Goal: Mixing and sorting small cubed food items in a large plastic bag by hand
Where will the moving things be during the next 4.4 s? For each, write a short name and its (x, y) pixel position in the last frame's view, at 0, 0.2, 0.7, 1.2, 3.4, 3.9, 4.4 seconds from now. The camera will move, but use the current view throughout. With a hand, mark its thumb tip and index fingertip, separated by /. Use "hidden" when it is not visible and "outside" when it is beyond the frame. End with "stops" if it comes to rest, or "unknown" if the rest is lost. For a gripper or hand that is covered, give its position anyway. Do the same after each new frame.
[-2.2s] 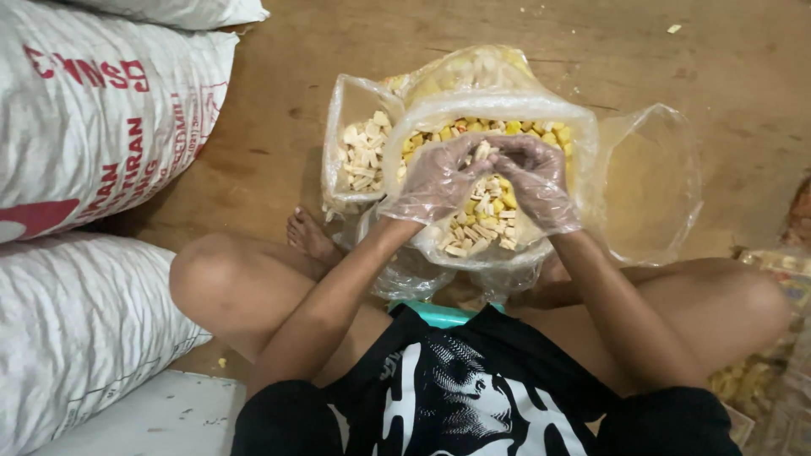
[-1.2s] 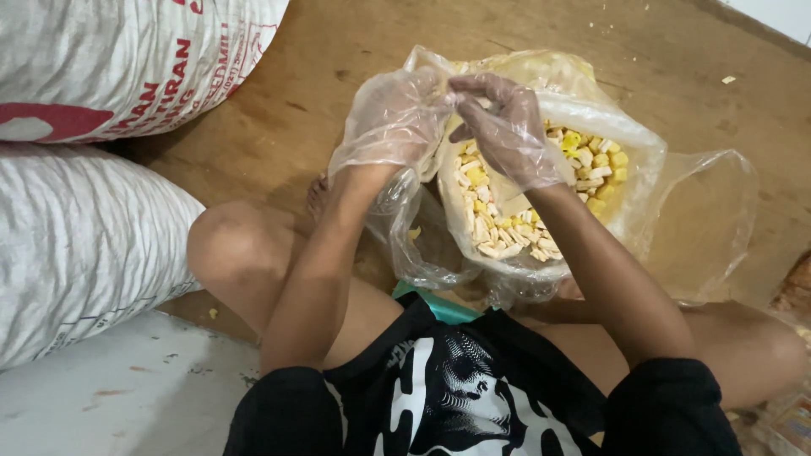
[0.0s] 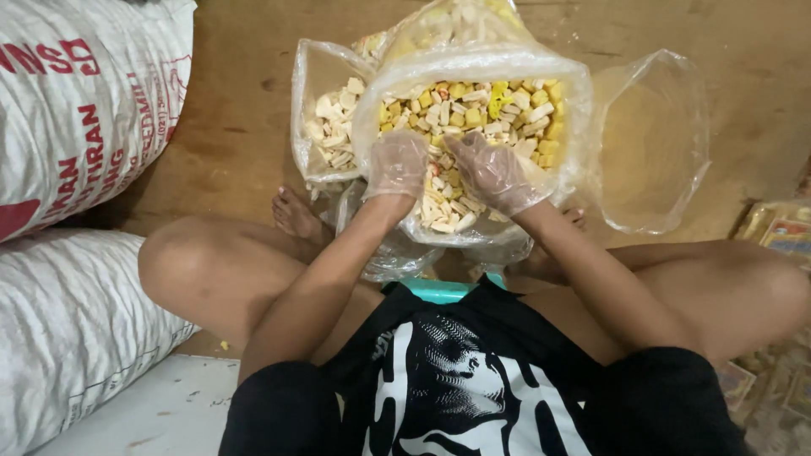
handful of yellow snack cubes: hidden hidden hidden hidden (487, 138) (677, 126) hidden
left hand: (423, 152)/(431, 169) (426, 147)/(432, 161) (425, 136)/(428, 147) (432, 137)/(432, 143) (486, 160)/(495, 133) (637, 136)/(666, 106) (674, 102)/(688, 82)
right hand: (460, 169)/(442, 143) (462, 164)/(437, 135) (445, 160)/(433, 142) (443, 162)/(429, 142) (490, 161)/(494, 143) (687, 143)/(699, 114) outside/(799, 119)

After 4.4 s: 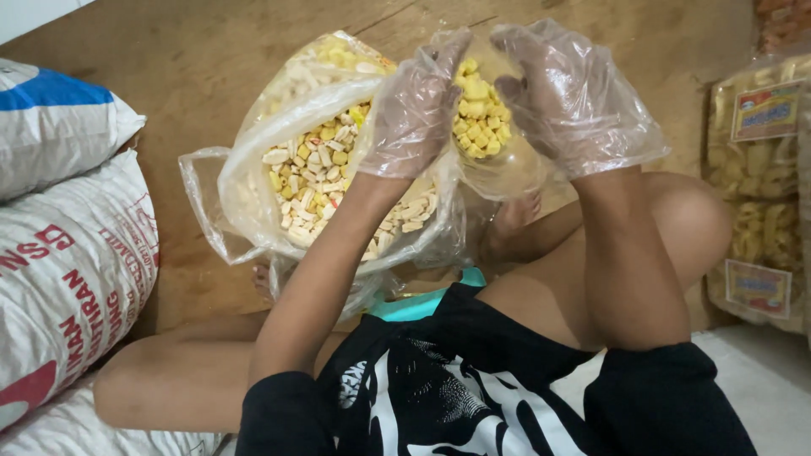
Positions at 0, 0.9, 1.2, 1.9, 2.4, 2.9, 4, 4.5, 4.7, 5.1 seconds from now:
left hand: (445, 74)/(455, 49) (298, 178)/(312, 179) (289, 206)/(301, 204) (347, 229)/(350, 231) (350, 217)/(356, 226) (337, 209)/(335, 225) (318, 212)/(326, 216) (337, 212)/(340, 216) stops
right hand: (549, 46)/(514, 53) (389, 137)/(386, 142) (375, 172)/(390, 169) (359, 223)/(365, 213) (362, 237)/(359, 221) (356, 227)/(356, 216) (351, 216)/(354, 206) (348, 212)/(336, 200) (341, 210)/(336, 204) (336, 200)/(332, 183)

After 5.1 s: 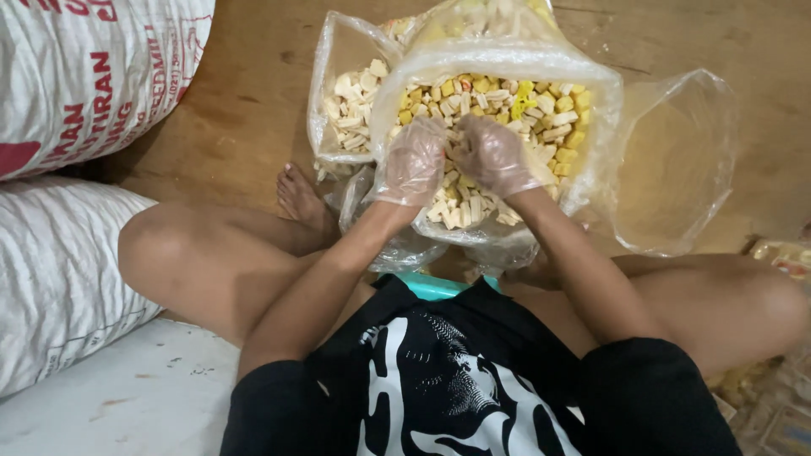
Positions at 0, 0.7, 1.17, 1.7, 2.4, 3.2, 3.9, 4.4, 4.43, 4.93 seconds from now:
handful of white snack pieces: (452, 137) (449, 95) hidden hidden hidden hidden hidden hidden hidden hidden
handful of white snack pieces: hidden hidden hidden hidden hidden hidden hidden (466, 129) (465, 128) (449, 108)
left hand: (429, 161)/(430, 166) (400, 140)/(402, 144) (340, 112)/(343, 116) (380, 135)/(382, 140) (458, 124)/(458, 130) (478, 119)/(477, 124) (468, 150)/(468, 149) (472, 137)/(460, 145) (472, 134)/(461, 142) (458, 115)/(457, 125)
right hand: (453, 153)/(461, 133) (430, 113)/(438, 90) (352, 96)/(345, 53) (489, 139)/(492, 120) (500, 177)/(502, 135) (488, 156)/(487, 137) (480, 149)/(480, 134) (478, 135)/(473, 114) (479, 134)/(473, 116) (462, 127)/(457, 115)

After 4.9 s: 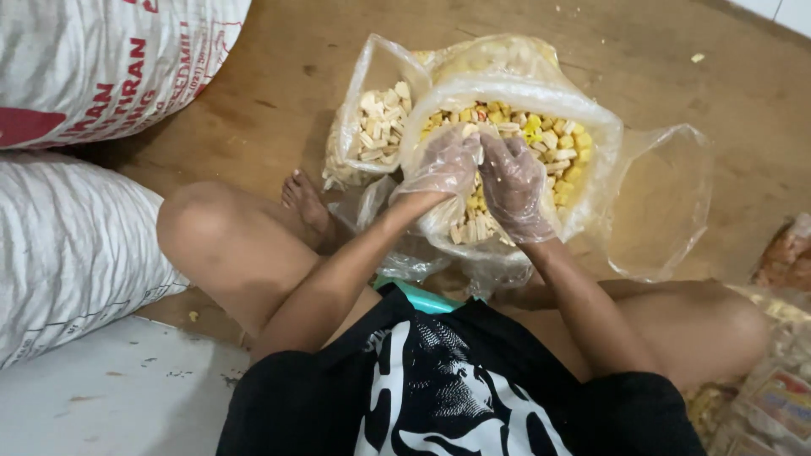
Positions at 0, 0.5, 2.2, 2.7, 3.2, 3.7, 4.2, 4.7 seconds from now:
handful of white snack pieces: (473, 134) (405, 95) hidden hidden hidden hidden hidden hidden
handful of yellow snack cubes: hidden hidden hidden hidden hidden (519, 163) (514, 148) (564, 161)
left hand: (480, 141)/(477, 150) (407, 101)/(413, 111) (478, 176)/(477, 161) (501, 169)/(507, 179) (532, 179)/(533, 188) (535, 171)/(527, 172) (520, 157)/(515, 154) (574, 171)/(568, 157)
right hand: (483, 151)/(481, 141) (429, 114)/(412, 95) (523, 197)/(527, 168) (516, 189)/(516, 160) (509, 166)/(512, 170) (509, 174)/(510, 156) (513, 164)/(520, 129) (561, 175)/(578, 140)

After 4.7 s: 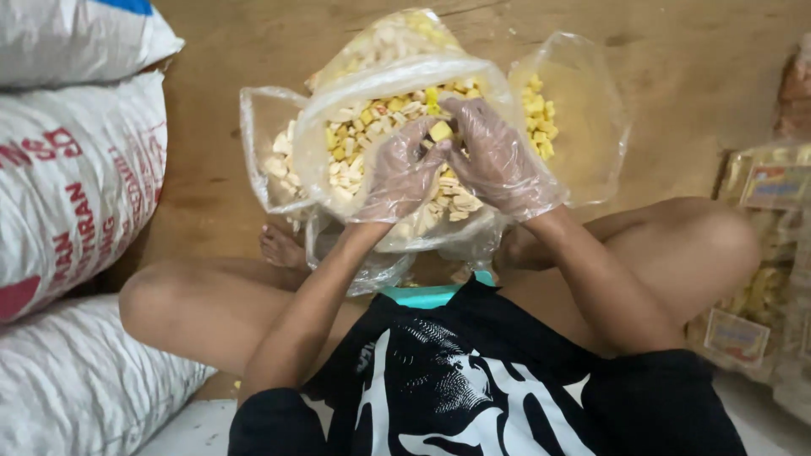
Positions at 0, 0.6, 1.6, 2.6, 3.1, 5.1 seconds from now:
handful of yellow snack cubes: (440, 132) (590, 89) (540, 93) hidden hidden hidden
left hand: (448, 139)/(443, 125) (592, 99)/(581, 68) (474, 110)/(471, 94) (412, 149)/(419, 151) (414, 136)/(422, 137) (409, 126)/(409, 114)
right hand: (447, 144)/(442, 106) (608, 107)/(618, 84) (534, 93)/(529, 73) (441, 147)/(437, 144) (452, 153)/(445, 142) (401, 125)/(395, 115)

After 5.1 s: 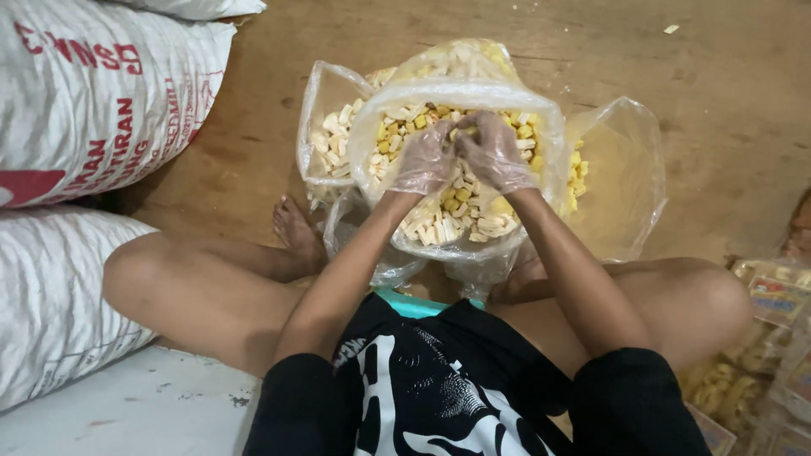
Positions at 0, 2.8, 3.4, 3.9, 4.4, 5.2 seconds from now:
handful of yellow snack cubes: hidden hidden hidden (473, 134) (567, 132) hidden
left hand: (461, 141)/(463, 131) (450, 198)/(440, 185) (436, 195)/(433, 201) (464, 148)/(456, 142) (553, 144)/(550, 121) (593, 153)/(616, 149)
right hand: (454, 138)/(450, 128) (477, 188)/(473, 187) (452, 187)/(454, 187) (476, 147)/(476, 132) (584, 136)/(585, 121) (692, 176)/(690, 144)

